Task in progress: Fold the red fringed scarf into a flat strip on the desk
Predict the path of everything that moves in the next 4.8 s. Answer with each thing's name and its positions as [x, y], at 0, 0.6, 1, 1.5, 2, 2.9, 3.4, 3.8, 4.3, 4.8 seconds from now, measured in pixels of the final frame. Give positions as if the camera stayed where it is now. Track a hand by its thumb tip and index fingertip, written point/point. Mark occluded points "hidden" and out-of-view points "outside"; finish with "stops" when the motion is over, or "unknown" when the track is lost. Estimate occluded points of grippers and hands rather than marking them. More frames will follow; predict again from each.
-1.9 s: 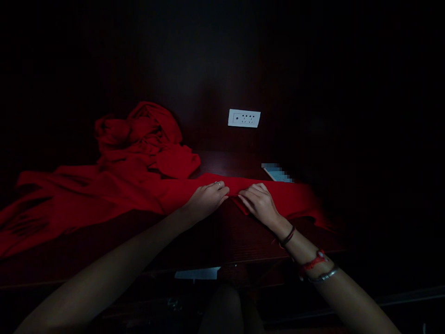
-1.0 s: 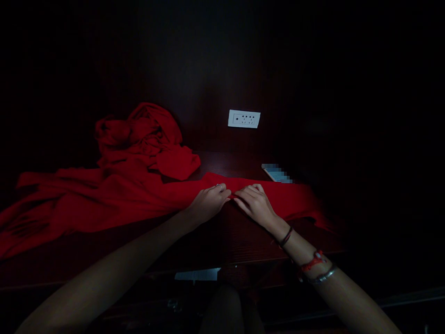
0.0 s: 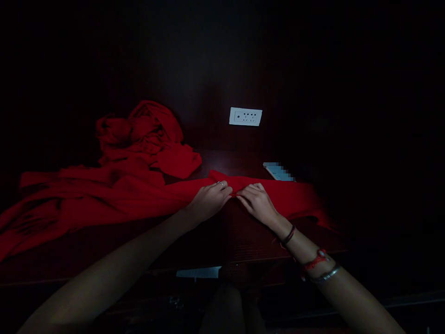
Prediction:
red fringed scarf: [226, 186] [227, 186] [228, 187] [228, 186] [230, 186] [228, 185] [226, 184] [223, 184] [223, 185] [215, 182]
left hand: [229, 196]/[226, 196] [228, 194]/[225, 194] [230, 196]/[229, 196] [228, 193]/[228, 197] [224, 190]/[224, 193] [218, 186]/[221, 189] [226, 195]/[228, 196] [212, 185]/[215, 185] [219, 188]/[222, 188] [237, 205]/[238, 192]
right hand: [239, 197]/[237, 198] [242, 194]/[242, 197] [238, 197]/[238, 199] [240, 196]/[240, 198] [241, 196]/[239, 196] [244, 194]/[242, 192] [245, 193]/[244, 196] [245, 192]/[246, 194] [245, 194]/[245, 193] [243, 195]/[241, 193]

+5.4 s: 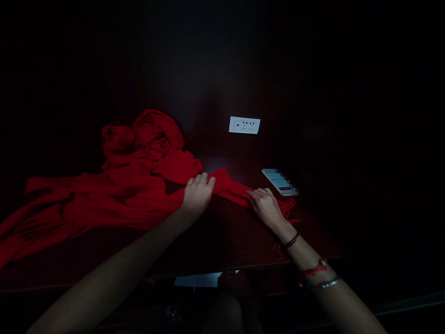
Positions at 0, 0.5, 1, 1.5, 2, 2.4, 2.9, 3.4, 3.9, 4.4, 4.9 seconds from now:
red fringed scarf: [214, 186] [211, 186] [216, 185] [216, 184] [216, 184] [215, 185] [215, 184] [231, 182] [233, 163] [220, 166] [214, 166]
left hand: [209, 186]/[212, 181] [237, 205]/[236, 197] [212, 185]/[213, 185] [223, 192]/[223, 194] [226, 197]/[228, 198] [224, 195]/[228, 197] [225, 197]/[229, 197] [220, 185]/[221, 186] [206, 151]/[209, 152] [162, 158]/[168, 161] [156, 146]/[152, 152]
right hand: [250, 197]/[245, 194] [248, 198]/[243, 193] [254, 195]/[249, 190] [258, 190]/[256, 192] [246, 198]/[243, 197] [251, 195]/[250, 196] [260, 192]/[258, 194] [304, 157]/[298, 161] [339, 104]/[332, 107] [314, 123]/[311, 123] [302, 152]/[298, 153]

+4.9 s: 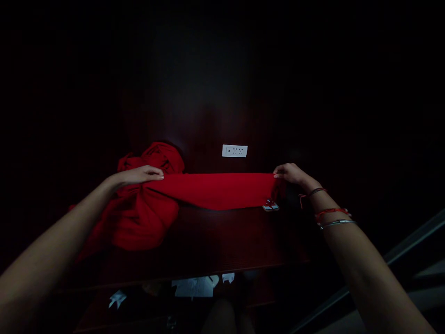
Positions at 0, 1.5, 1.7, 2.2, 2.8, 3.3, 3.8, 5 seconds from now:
red fringed scarf: [209, 190] [208, 213] [211, 212] [212, 210] [214, 212] [215, 214] [212, 223] [219, 230]
left hand: [164, 178]/[161, 181] [163, 225]/[171, 227] [190, 226]/[193, 223] [223, 239]/[229, 226] [213, 220]/[214, 209] [210, 223]/[211, 212] [195, 229]/[197, 220] [222, 225]/[225, 214]
right hand: [276, 177]/[273, 177] [280, 221]/[274, 220] [283, 223]/[274, 219] [251, 235]/[246, 222] unknown

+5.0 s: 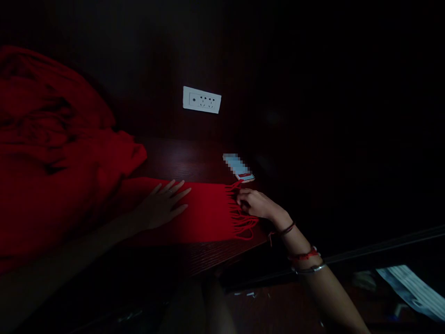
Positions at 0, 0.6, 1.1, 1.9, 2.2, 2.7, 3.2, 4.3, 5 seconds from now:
red fringed scarf: [181, 213] [182, 212] [180, 212] [179, 213] [179, 213] [179, 215] [178, 216] [178, 205] [178, 203]
left hand: [184, 206]/[189, 191] [184, 205]/[189, 191] [184, 205]/[189, 190] [181, 206]/[187, 191] [180, 206]/[187, 191] [179, 207]/[187, 192] [180, 208]/[186, 192] [177, 199]/[182, 185] [175, 197]/[182, 188]
right hand: [245, 204]/[240, 206] [243, 215]/[239, 216] [243, 215]/[236, 213] [242, 200]/[236, 199] [244, 193]/[238, 193] [247, 195]/[241, 195] [236, 195]/[230, 198] [241, 221]/[237, 222] [256, 222]/[253, 225]

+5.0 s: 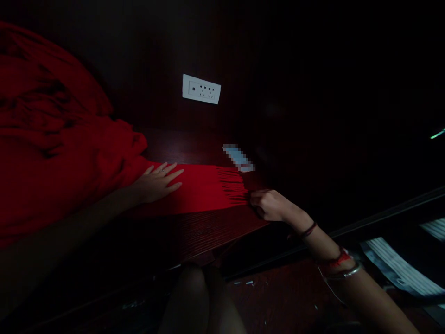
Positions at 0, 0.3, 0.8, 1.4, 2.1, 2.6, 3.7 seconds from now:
red fringed scarf: [181, 190] [181, 191] [182, 190] [185, 188] [177, 195] [176, 194] [189, 177]
left hand: [177, 185]/[183, 177] [178, 185]/[183, 175] [179, 185]/[184, 175] [185, 186]/[187, 172] [186, 183]/[185, 172] [196, 168]/[197, 167] [208, 152]/[208, 152]
right hand: [258, 208]/[255, 211] [246, 204]/[239, 206] [240, 194]/[233, 193] [234, 187]/[231, 173] [214, 172]/[213, 163] [211, 171]/[208, 170] [241, 151]/[242, 150]

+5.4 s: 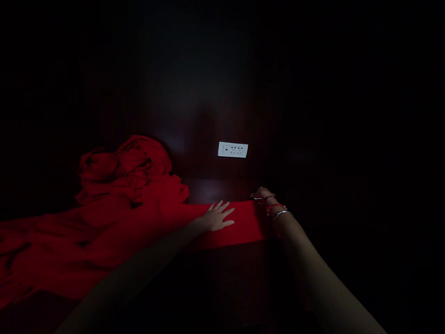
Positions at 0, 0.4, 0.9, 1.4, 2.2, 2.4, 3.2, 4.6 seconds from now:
smartphone with lit screen: hidden [254, 182] [214, 183] [209, 182] [213, 189] stops
left hand: [233, 222]/[232, 209] [236, 224]/[236, 211] [204, 206]/[196, 197] [200, 202]/[195, 195] [199, 203]/[195, 196] [199, 203]/[195, 196] [198, 226]/[200, 212] [196, 230]/[197, 215]
right hand: [249, 196]/[255, 195] [245, 169]/[256, 166] [206, 171]/[220, 166] [204, 169]/[218, 165] [211, 172]/[224, 171] [222, 182]/[233, 178] [217, 218]/[221, 205] [247, 217]/[249, 206]

